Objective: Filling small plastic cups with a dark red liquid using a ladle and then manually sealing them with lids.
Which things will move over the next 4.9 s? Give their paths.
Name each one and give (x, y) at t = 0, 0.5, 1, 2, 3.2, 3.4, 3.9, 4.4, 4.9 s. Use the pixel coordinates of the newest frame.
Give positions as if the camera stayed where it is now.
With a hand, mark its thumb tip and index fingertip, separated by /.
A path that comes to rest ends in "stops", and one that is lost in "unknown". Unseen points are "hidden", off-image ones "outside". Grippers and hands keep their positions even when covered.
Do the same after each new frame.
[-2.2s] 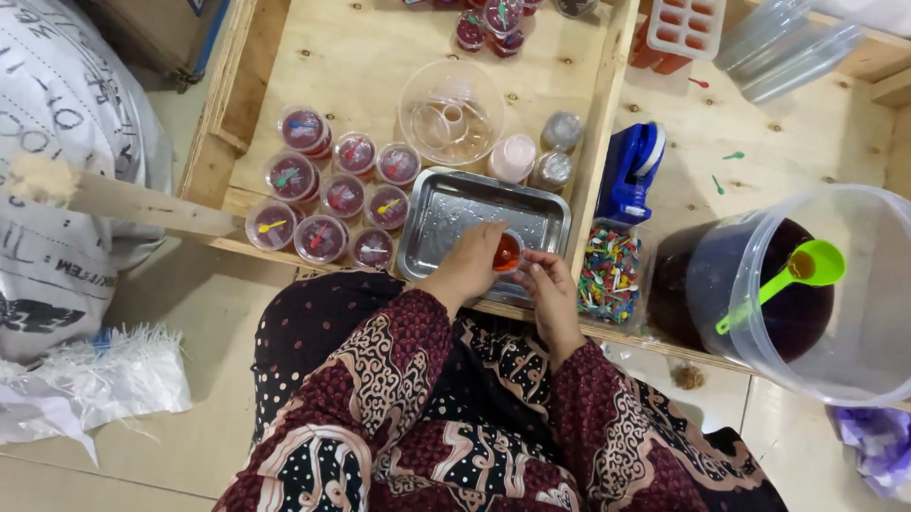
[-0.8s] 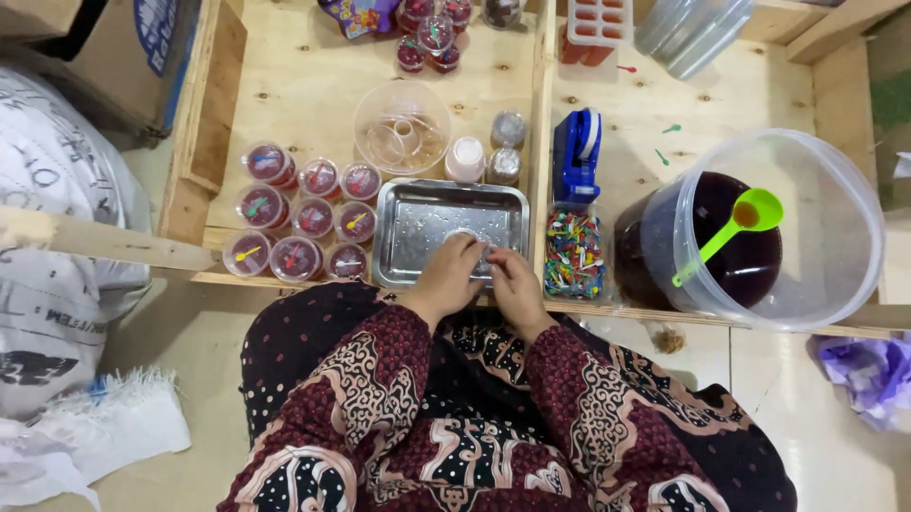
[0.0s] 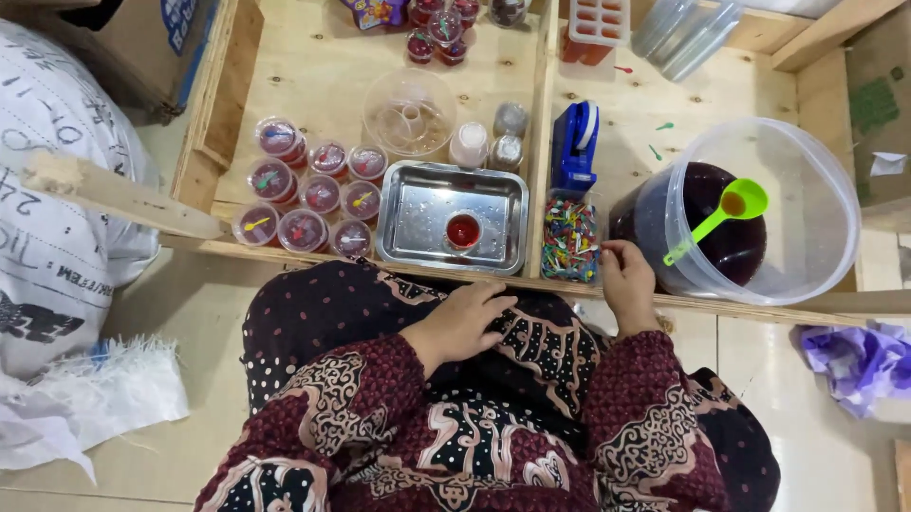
clear plastic lid: (606, 255) (581, 245) (579, 239) (574, 224) (503, 153) (448, 140) (383, 108) hidden hidden
left hand: (500, 335)/(513, 295) (511, 305)/(523, 271) (516, 296)/(525, 259) (414, 219)/(409, 182) (428, 202)/(426, 197) (430, 209)/(426, 195) (407, 182)/(402, 161) (401, 176)/(391, 155) (402, 175)/(395, 156)
right hand: (606, 255)/(603, 248) (583, 247)/(574, 241) (568, 242)/(562, 235) (566, 223)/(557, 215) (492, 149)/(489, 142) (439, 138)/(435, 134) (384, 121)/(381, 101) (381, 123)/(380, 103) (424, 121)/(407, 114)

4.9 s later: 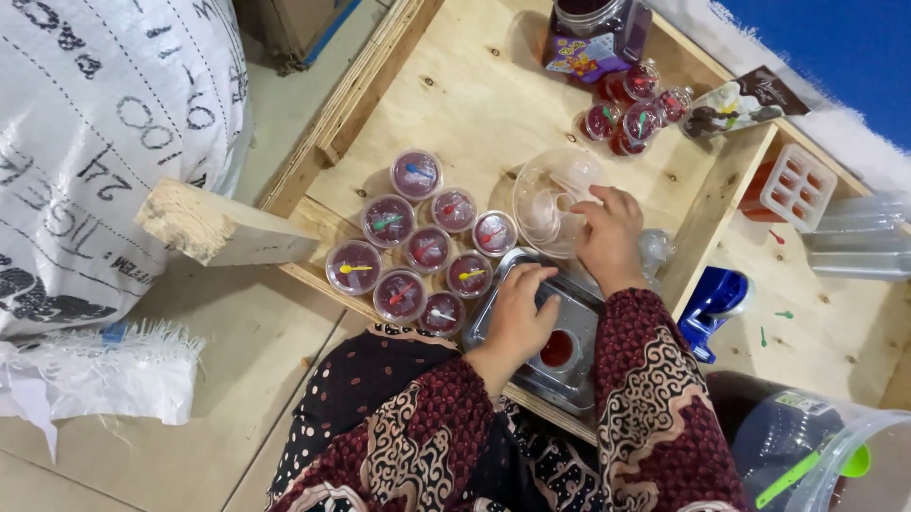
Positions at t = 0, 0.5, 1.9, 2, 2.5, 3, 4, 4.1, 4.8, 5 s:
clear round plastic lid: (576, 203) (589, 182) (578, 347) (578, 350) (572, 355) (558, 344) (556, 340) (556, 340) (552, 337) (562, 343)
left hand: (557, 301)/(556, 272) (555, 299)/(554, 270) (558, 336)/(561, 326) (560, 342)/(562, 332) (541, 316)/(548, 310) (540, 349)/(548, 317) (543, 352)/(554, 318) (542, 351)/(553, 317) (540, 349)/(550, 321) (543, 341)/(556, 322)
right hand: (584, 225)/(573, 211) (585, 183)/(591, 172) (550, 376)/(582, 369) (549, 373)/(581, 363) (557, 368)/(588, 342) (547, 366)/(576, 331) (545, 360)/(571, 319) (545, 360)/(571, 319) (542, 357)/(571, 330) (545, 360)/(577, 346)

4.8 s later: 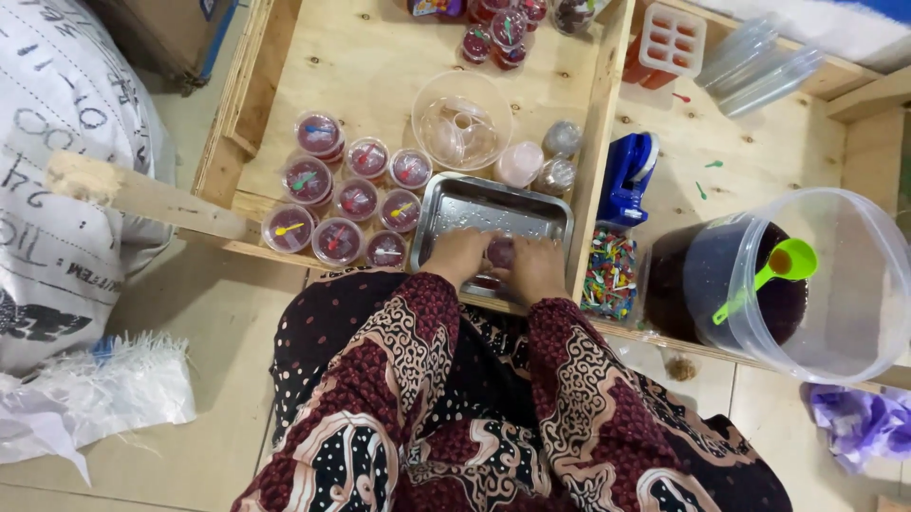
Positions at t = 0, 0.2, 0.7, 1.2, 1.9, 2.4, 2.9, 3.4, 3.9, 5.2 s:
right hand: (498, 274)/(516, 241) (496, 271)/(524, 252) (507, 272)/(519, 235) (510, 274)/(518, 239) (514, 280)/(529, 236) (515, 280)/(521, 238) (511, 279)/(522, 237) (513, 277)/(539, 239) (516, 274)/(528, 239) (517, 275)/(536, 249)

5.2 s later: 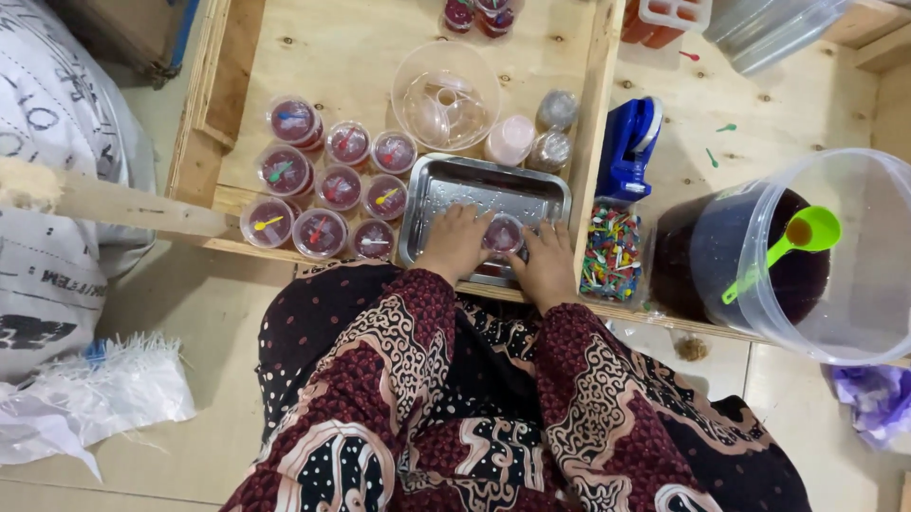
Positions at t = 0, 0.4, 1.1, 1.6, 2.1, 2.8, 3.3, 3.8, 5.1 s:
strip of clear tape: hidden hidden hidden hidden (620, 174) (627, 185) (617, 199) (615, 204) hidden
left hand: (489, 251)/(490, 214) (498, 252)/(490, 215) (524, 297)/(530, 266) (563, 317)/(571, 271) (561, 323)/(577, 269) (565, 319)/(577, 266) (564, 319)/(574, 266) (564, 318)/(575, 267) (561, 320)/(574, 279)
right hand: (507, 259)/(526, 230) (508, 257)/(521, 228) (567, 267)/(575, 251) (609, 223)/(618, 214) (615, 182)/(616, 183) (634, 185)/(634, 191) (624, 197)/(623, 200) (619, 198)/(618, 202) (620, 231)/(616, 234)

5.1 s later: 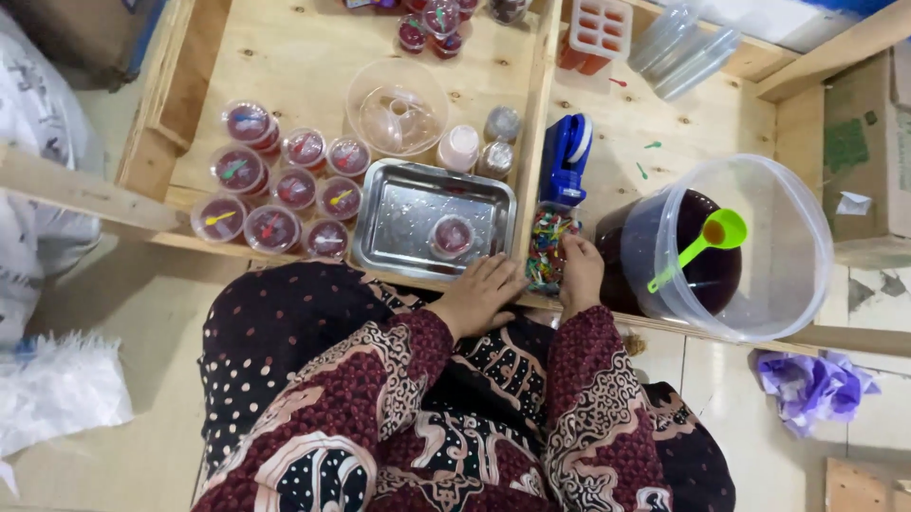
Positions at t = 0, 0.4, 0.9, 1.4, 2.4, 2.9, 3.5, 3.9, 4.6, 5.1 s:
tiny yellow plastic spoon: hidden hidden hidden hidden (583, 261) (488, 250) (457, 251) stops
left hand: (513, 319)/(526, 278) (450, 317)/(450, 282) (463, 310)/(467, 286) (472, 298)/(474, 277) (493, 320)/(501, 295) (475, 257)/(475, 250) (449, 255)/(451, 251) (446, 254)/(450, 249) (447, 238)/(452, 235) (448, 249)/(440, 235)
right hand: (569, 236)/(566, 239) (533, 261)/(535, 253) (592, 273)/(600, 261) (552, 274)/(558, 262) (580, 266)/(583, 255) (492, 260)/(511, 251) (487, 257)/(497, 251) (480, 257)/(486, 250) stops

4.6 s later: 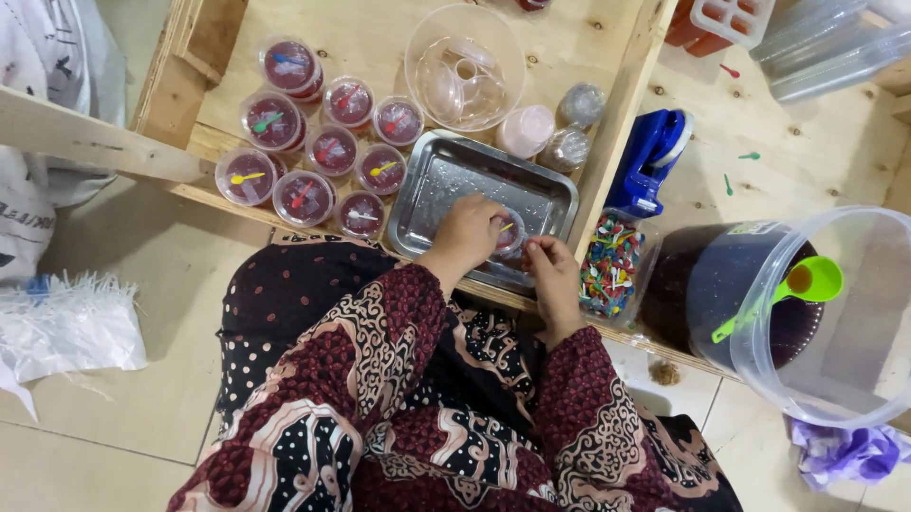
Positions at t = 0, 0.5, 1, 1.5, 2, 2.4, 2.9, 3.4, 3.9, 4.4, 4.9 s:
left hand: (498, 220)/(503, 217) (494, 230)/(488, 213) (497, 234)/(488, 214) (498, 237)/(487, 214) (498, 239)/(487, 216) (496, 238)/(488, 215) (502, 240)/(501, 225) (498, 226)/(500, 227) (499, 232)/(502, 224) stops
right hand: (532, 244)/(530, 241) (525, 237)/(524, 236) (518, 238)/(521, 240) (514, 239)/(518, 242) (518, 235)/(523, 244) (515, 237)/(521, 245) (517, 231)/(536, 233) (513, 227)/(520, 235) (522, 224)/(524, 233) (518, 221)/(521, 237) (511, 224)/(520, 243)

